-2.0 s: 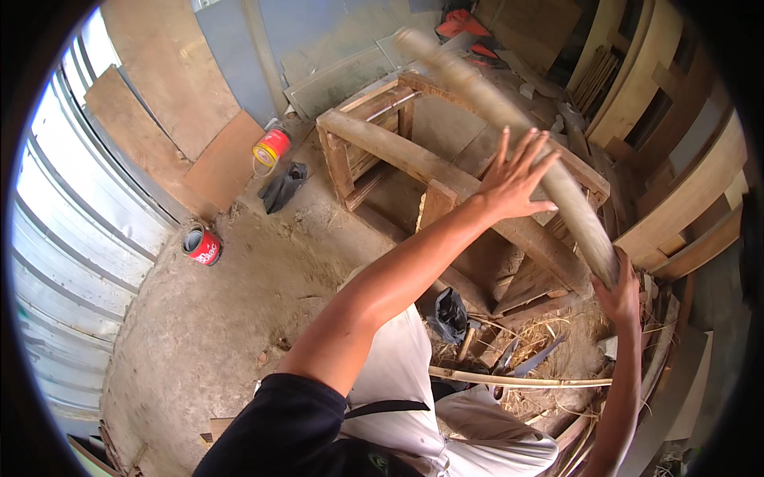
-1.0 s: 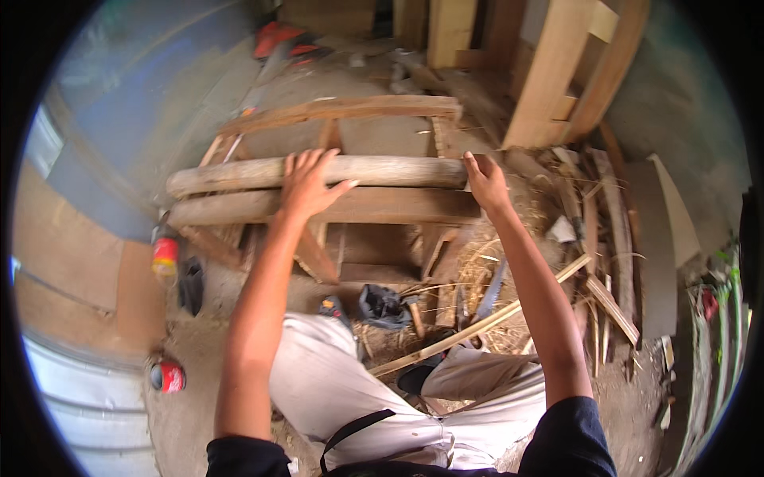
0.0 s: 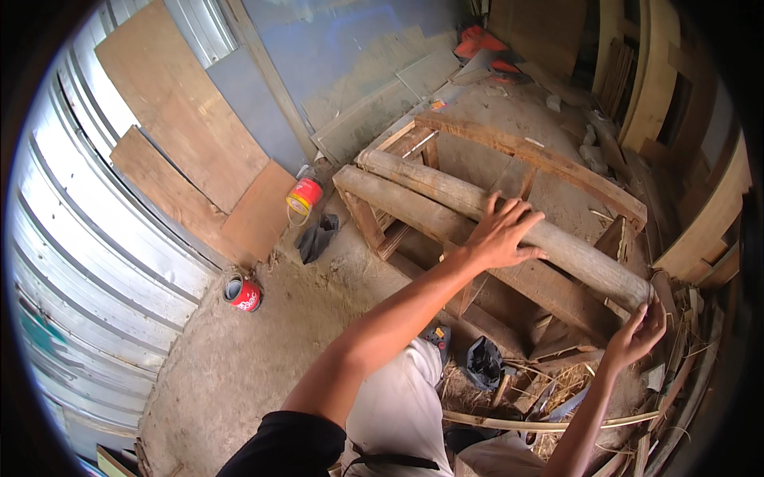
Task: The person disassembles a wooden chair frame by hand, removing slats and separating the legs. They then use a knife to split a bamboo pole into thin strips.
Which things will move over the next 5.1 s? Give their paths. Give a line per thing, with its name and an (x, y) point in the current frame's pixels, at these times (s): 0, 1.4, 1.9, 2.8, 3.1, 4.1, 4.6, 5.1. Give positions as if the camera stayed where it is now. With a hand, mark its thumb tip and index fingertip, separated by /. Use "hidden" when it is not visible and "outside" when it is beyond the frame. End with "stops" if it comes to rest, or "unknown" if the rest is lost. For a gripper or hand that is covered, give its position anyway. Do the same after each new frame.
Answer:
thick round bamboo pole: (504, 217) (496, 222) (527, 231) (509, 225) (490, 212) (492, 216) (513, 224) (535, 236)
left hand: (542, 257)/(538, 213) (549, 271)/(544, 221) (537, 261)/(538, 217) (537, 264)/(535, 220) (510, 230)/(497, 189) (512, 240)/(495, 193) (498, 241)/(499, 194) (507, 245)/(504, 192)
right hand: (645, 307)/(658, 301) (647, 315)/(659, 313) (640, 317)/(645, 312) (629, 293)/(640, 294) (632, 290)/(640, 290) (642, 293)/(654, 290) (623, 289)/(656, 287) (600, 310)/(642, 283)

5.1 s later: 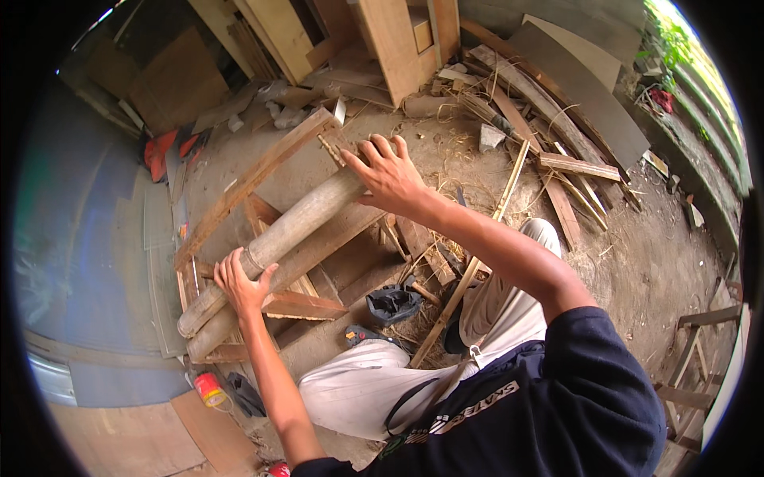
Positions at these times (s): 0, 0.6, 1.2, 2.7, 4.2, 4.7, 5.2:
thick round bamboo pole: (277, 238) (393, 185) (467, 168) (437, 174) stops
long split bamboo strip: (477, 260) (477, 260) (477, 260) (477, 260) (477, 260) (454, 210) (453, 224)
hand saw: (461, 198) (461, 198) hidden (467, 228) (470, 239) stops
left hand: (278, 262)/(239, 247) (335, 224)/(312, 200) (321, 233)/(312, 226) (319, 240)/(311, 228) (322, 238)/(314, 228) (396, 303)/(389, 291) (395, 316)/(386, 314)
right hand: (359, 202)/(353, 155) (484, 271)/(502, 256) (483, 260)/(482, 276) (468, 267)/(474, 260) (472, 278)/(475, 271) (458, 278)/(463, 273) (436, 307)/(437, 299)

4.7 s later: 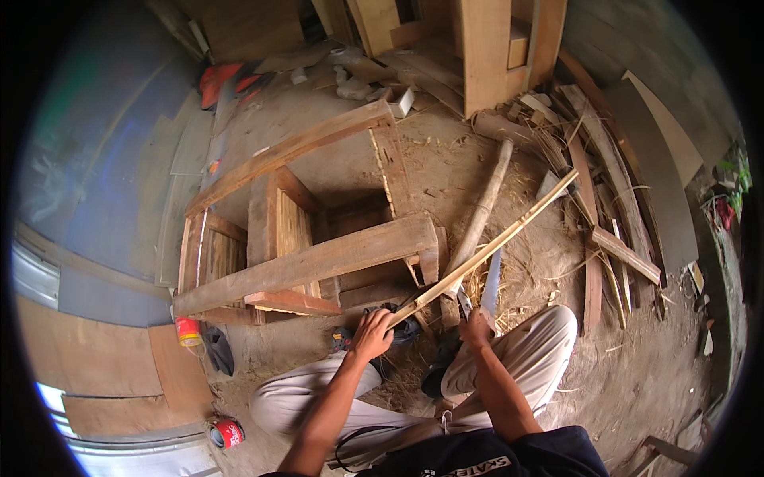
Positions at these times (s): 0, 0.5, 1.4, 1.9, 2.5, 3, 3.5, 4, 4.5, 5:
long split bamboo strip: (487, 252) (480, 263) (474, 255) (492, 241) (496, 258) (499, 252) (515, 244) (511, 248) (503, 246) (451, 176)
hand saw: (491, 286) (491, 290) (493, 287) (537, 310) (547, 331) (564, 340) stops
long knife with wooden handle: (463, 301) (463, 301) (463, 301) (463, 301) (463, 301) (471, 317) (470, 317) (471, 318) (476, 322) (479, 326)
left hand: (391, 329)/(389, 316) (386, 340)/(378, 334) (340, 318)/(357, 306) (390, 281)/(412, 271) (401, 314)/(418, 313) (395, 311)/(414, 308) (407, 309)/(422, 293) (410, 310)/(419, 295) (375, 274)/(402, 286) unknown
right hand: (463, 322)/(470, 318) (430, 341)/(435, 333) (469, 330)/(486, 322) (518, 330)/(530, 323) (484, 328)/(489, 326) (484, 332)/(493, 330) (476, 335)/(485, 331) (471, 347)/(480, 341) (469, 336)/(483, 332) (475, 333)/(487, 335)

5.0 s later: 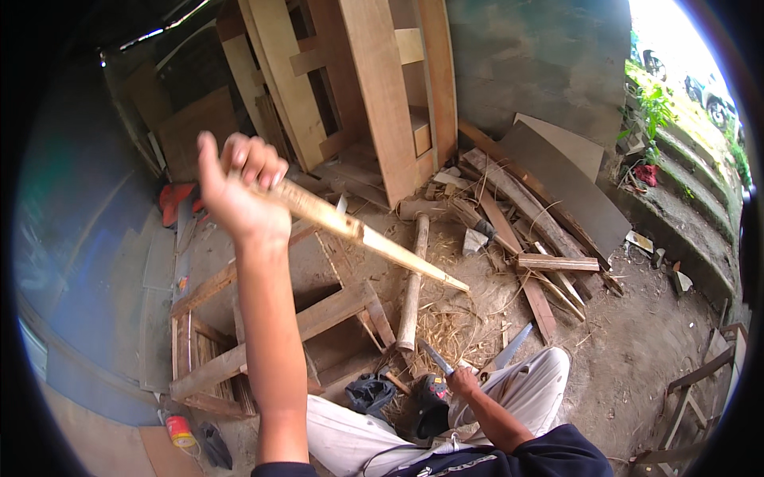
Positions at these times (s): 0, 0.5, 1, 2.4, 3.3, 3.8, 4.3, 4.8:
long split bamboo strip: (356, 231) (369, 184) (411, 175) (446, 182) (442, 198) (444, 188) (432, 185) (435, 192)
long knife with wooden handle: (437, 359) (456, 335) (495, 188) (470, 193) (450, 186) (460, 161) (444, 177) (442, 185)
left hand: (203, 134)/(237, 167) (244, 37)/(285, 52) (342, 15)/(364, 31) (387, 22)/outside (411, 35)/outside (416, 31)/outside (392, 37)/outside (393, 41)/outside
right hand: (445, 376)/(458, 376) (457, 352)/(465, 363) (476, 280)/(455, 290) (468, 218)/(453, 241) (473, 202)/(446, 229) (471, 233)/(453, 260) (464, 205)/(442, 246) (456, 212)/(442, 247)

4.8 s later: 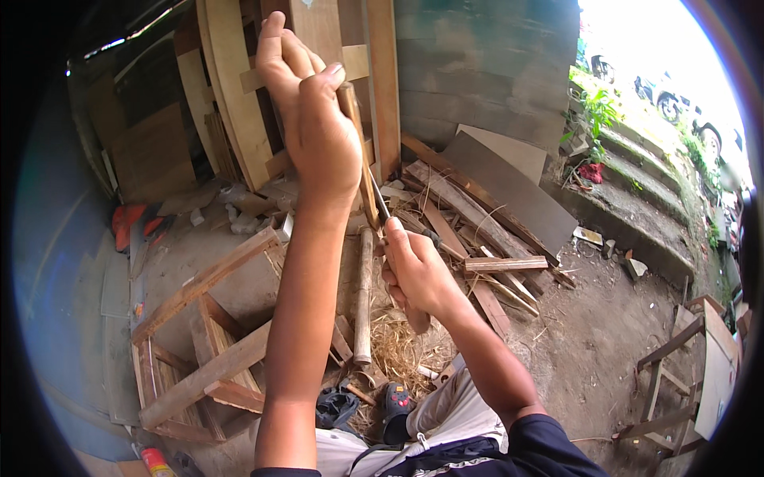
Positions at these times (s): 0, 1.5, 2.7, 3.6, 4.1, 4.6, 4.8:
long split bamboo strip: (369, 203) (357, 205) (330, 199) (336, 192) (385, 197) (397, 177) (385, 188)
long knife with wooden handle: (378, 197) (376, 269) (363, 279) (381, 301) (366, 229) (387, 161) (379, 149)
left hand: (332, 68)/(279, 14) (271, 71)/(307, 58) (249, 61)/(261, 97) (245, 54)/(267, 91) (303, 44)/(330, 87) (360, 43)/(371, 89) (352, 47)/(366, 88)
right hand: (394, 221)/(383, 255) (391, 308)/(387, 333) (378, 313)/(373, 330) (382, 315)/(384, 342) (383, 289)/(374, 310) (403, 223)/(390, 255) (399, 224)/(389, 259)

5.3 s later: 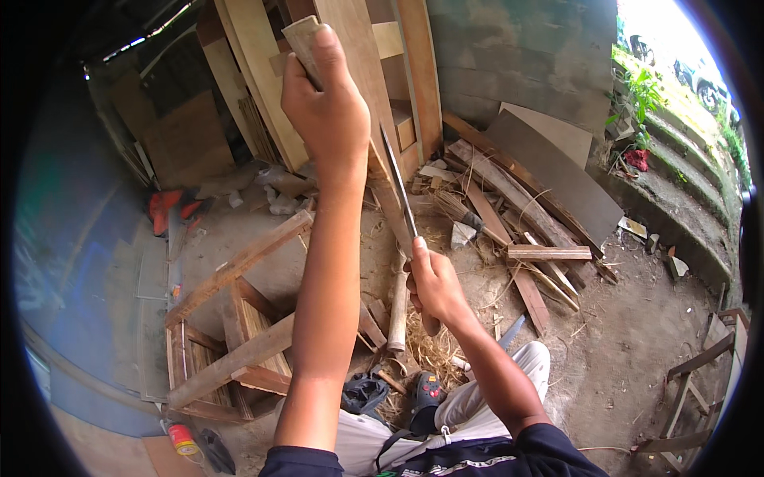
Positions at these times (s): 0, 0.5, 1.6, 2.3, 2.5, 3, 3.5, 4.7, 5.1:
long split bamboo strip: (381, 185) (390, 177) (344, 178) (335, 172) (336, 174) (333, 174) (316, 179) (346, 185) (352, 186)
long knife with wooden handle: (399, 185) (396, 133) (390, 236) (414, 287) (412, 287) (415, 289) (410, 297) (426, 300) (415, 288)
left hand: (321, 31)/(344, 62) (335, 40)/(350, 53) (249, 68)/(262, 88) (244, 71)/(257, 91) (256, 65)/(265, 82) (256, 70)/(266, 81) (231, 79)/(242, 85) (279, 81)/(273, 89) (283, 87)/(287, 81)
right hand: (418, 236)/(410, 272) (423, 209)/(405, 254) (409, 289)/(403, 315) (421, 321)/(420, 337) (415, 315)/(413, 328) (421, 320)/(420, 340) (409, 327)/(406, 342) (422, 317)/(418, 336) (418, 307)/(416, 328)

